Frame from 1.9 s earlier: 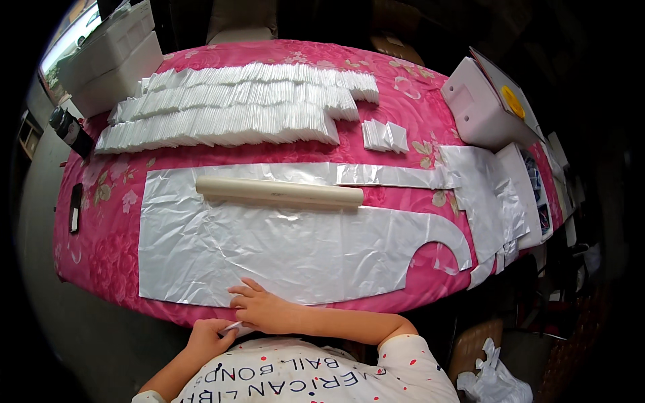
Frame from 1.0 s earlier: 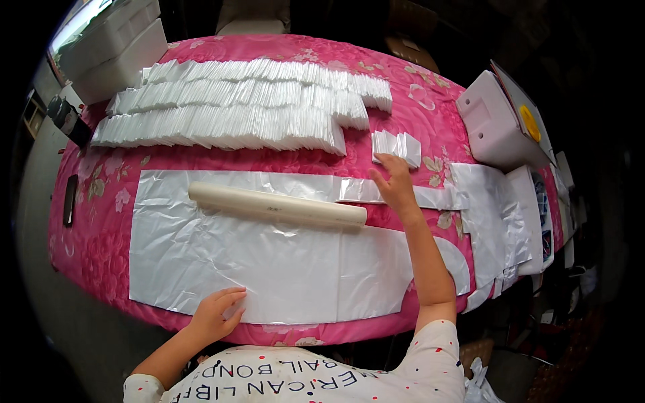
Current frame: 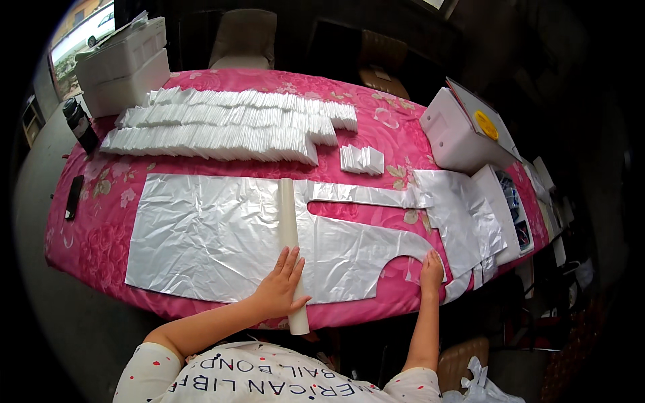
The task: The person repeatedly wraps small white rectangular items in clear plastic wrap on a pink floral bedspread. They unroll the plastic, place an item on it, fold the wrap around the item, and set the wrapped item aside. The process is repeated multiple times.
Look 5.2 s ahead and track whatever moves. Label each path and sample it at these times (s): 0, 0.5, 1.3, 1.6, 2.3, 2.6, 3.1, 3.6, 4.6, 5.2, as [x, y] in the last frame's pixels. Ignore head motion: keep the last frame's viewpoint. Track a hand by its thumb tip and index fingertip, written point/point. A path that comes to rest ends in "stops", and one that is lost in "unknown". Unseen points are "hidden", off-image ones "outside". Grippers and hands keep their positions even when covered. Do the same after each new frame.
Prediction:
cream roller tube: [292, 256] [295, 254] [301, 259] [299, 260] [297, 257] [297, 257] [297, 257] [296, 256] [145, 238] [179, 239]
white plastic apron sheet: [277, 240] [275, 237] [231, 237] [243, 236] [235, 234] [227, 226] [218, 221] [221, 232] [134, 224] [160, 219]
left hand: [309, 299]/[300, 260] [312, 276]/[310, 262] [278, 265]/[281, 239] [288, 272]/[286, 243] [287, 275]/[287, 246] [289, 274]/[287, 245] [290, 266]/[288, 240] [270, 192]/[284, 201] [150, 300]/[126, 280] [164, 286]/[192, 281]
right hand: [426, 258]/[428, 251] [305, 291]/[308, 282] [297, 329]/[313, 330] [295, 321]/[316, 325] [397, 177]/[393, 168] [275, 165]/[269, 152] [185, 275]/[180, 241] [303, 289]/[301, 259] [137, 267]/[126, 245] [165, 216]/[177, 207]

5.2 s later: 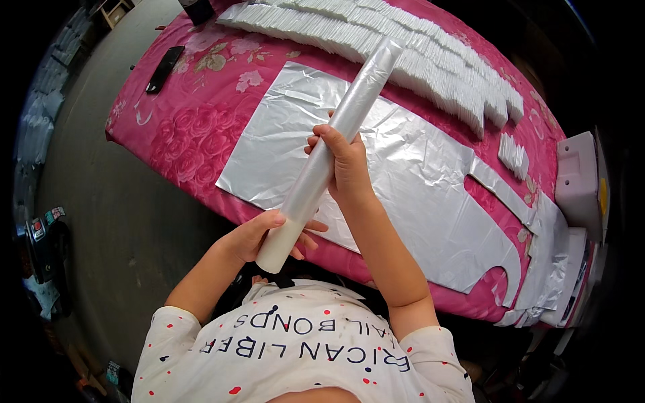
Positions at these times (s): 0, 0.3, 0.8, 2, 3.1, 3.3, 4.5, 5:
cream roller tube: [324, 158] [357, 185] [332, 226] [334, 272] [388, 220] [400, 219] [421, 155] [421, 155]
white plastic apron sheet: [338, 136] [375, 168] [355, 214] [407, 198] [400, 191] [405, 188] [385, 227] [380, 242]
left hand: [290, 215]/[317, 209] [329, 220]/[332, 224] [301, 265]/[300, 263] [277, 277]/[287, 256] [349, 291]/[373, 254] [350, 294]/[373, 257] [341, 279]/[359, 271] [357, 276]/[386, 229]
right hand: [322, 125]/[330, 116] [357, 161]/[364, 156] [438, 167]/[432, 163] [468, 165]/[464, 167] [394, 233]/[404, 204] [405, 240]/[412, 213] [409, 228]/[397, 202] [391, 248]/[389, 233]

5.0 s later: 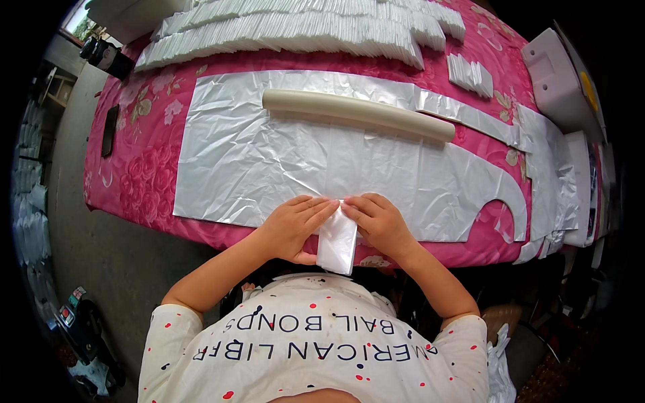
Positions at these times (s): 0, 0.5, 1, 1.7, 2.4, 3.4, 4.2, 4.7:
white plastic apron sheet: [339, 217] [346, 169] [346, 165] [341, 187] [343, 159] [342, 156] [417, 106] [487, 79]
left hand: [326, 259]/[338, 202] [341, 223]/[344, 177] [336, 205]/[344, 170] [325, 211]/[334, 176] [353, 198]/[351, 154] [289, 235]/[299, 228] [289, 244]/[290, 223] [293, 242]/[295, 223]
right hand: [356, 219]/[346, 205] [354, 184]/[357, 192] [359, 190]/[348, 168] [359, 195]/[354, 187] [355, 166]/[359, 178] [313, 170]/[315, 137] [429, 115]/[428, 112] [478, 83]/[487, 80]

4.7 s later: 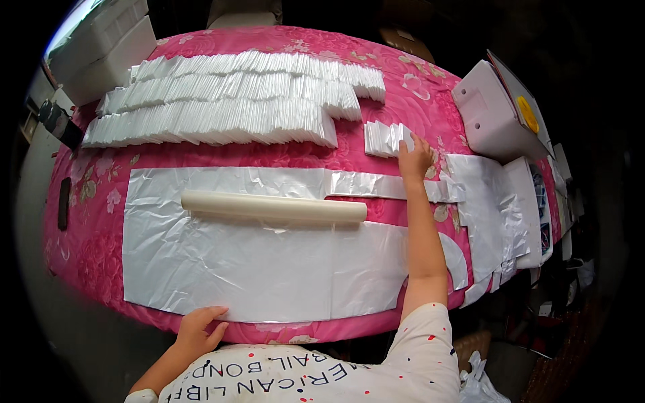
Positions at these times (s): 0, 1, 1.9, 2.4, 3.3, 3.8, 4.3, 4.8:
cream roller tube: [274, 208] [308, 264] [307, 275] [314, 269] stops
white plastic apron sheet: [282, 257] [315, 247] [246, 250] [234, 256] [234, 250] [225, 255] [214, 243] [218, 249]
left hand: [227, 326]/[226, 310] [316, 302]/[321, 271] [166, 257]/[169, 249] [291, 280]/[296, 251] [298, 283]/[296, 249] [299, 283]/[298, 249] [305, 277]/[304, 246] [278, 185]/[296, 192]
right hand: [399, 142]/[409, 137] [446, 250]/[450, 240] [311, 333]/[328, 318] [310, 337]/[327, 335] [377, 169]/[361, 166] [298, 164]/[284, 144] [173, 285]/[165, 252] [322, 295]/[320, 267]

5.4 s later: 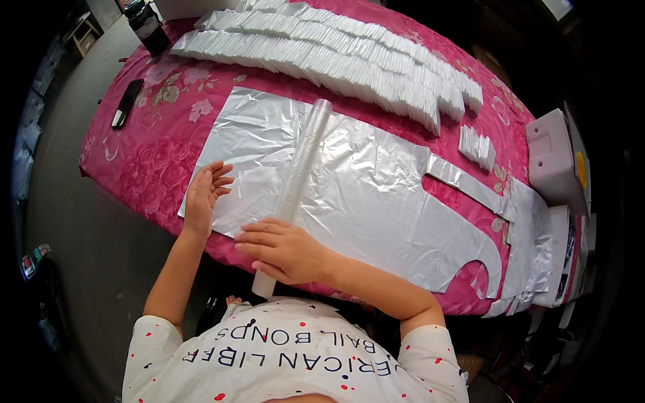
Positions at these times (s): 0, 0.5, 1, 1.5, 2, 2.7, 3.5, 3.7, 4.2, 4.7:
cream roller tube: [292, 193] [221, 169] [242, 184] [307, 204] [295, 247] [248, 290] [330, 222] [330, 222] [341, 224] [356, 227]
white plastic apron sheet: [277, 166] [228, 146] [243, 159] [323, 183] [313, 232] [389, 206] [366, 196] [367, 197] [353, 195] [349, 193]
left hand: [206, 173]/[220, 164] [218, 246]/[188, 220] [206, 257]/[263, 250] [283, 262]/[283, 251] [261, 295]/[272, 288] [204, 316]/[216, 310] [306, 276]/[332, 247] [309, 291]/[332, 251] [321, 301]/[336, 262] [318, 293]/[339, 261]
right hand: [258, 261]/[243, 240] [190, 183]/[189, 161] [232, 147]/[235, 131] [311, 176]/[323, 162] [371, 178]/[364, 178] [445, 168]/[442, 171] [403, 157]/[403, 162] [405, 152]/[405, 148] [364, 248]/[366, 225] [384, 251]/[384, 229]

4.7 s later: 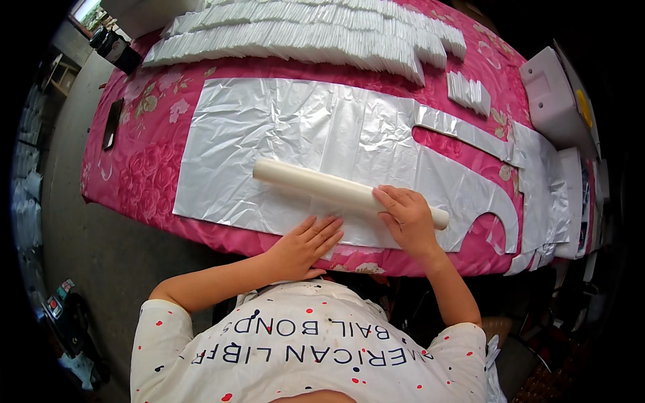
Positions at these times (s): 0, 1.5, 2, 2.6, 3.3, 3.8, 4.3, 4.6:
cream roller tube: [350, 193] [344, 116] stops
white plastic apron sheet: [339, 159] [332, 199] [336, 170] [337, 169] [334, 174] [336, 170] [341, 172] [343, 171]
left hand: [323, 269]/[340, 232] [310, 235]/[315, 175] [330, 222]/[330, 181] [320, 198]/[331, 178] [320, 188]/[314, 158] [339, 197]/[334, 154] [348, 208]/[334, 153] [345, 206]/[331, 150]
right hand: [385, 215]/[379, 191] [345, 204]/[341, 195] [342, 187]/[348, 186] [355, 183]/[338, 167] [347, 181]/[350, 188] [344, 171]/[354, 189] [339, 183]/[348, 187] [354, 188]/[362, 181]

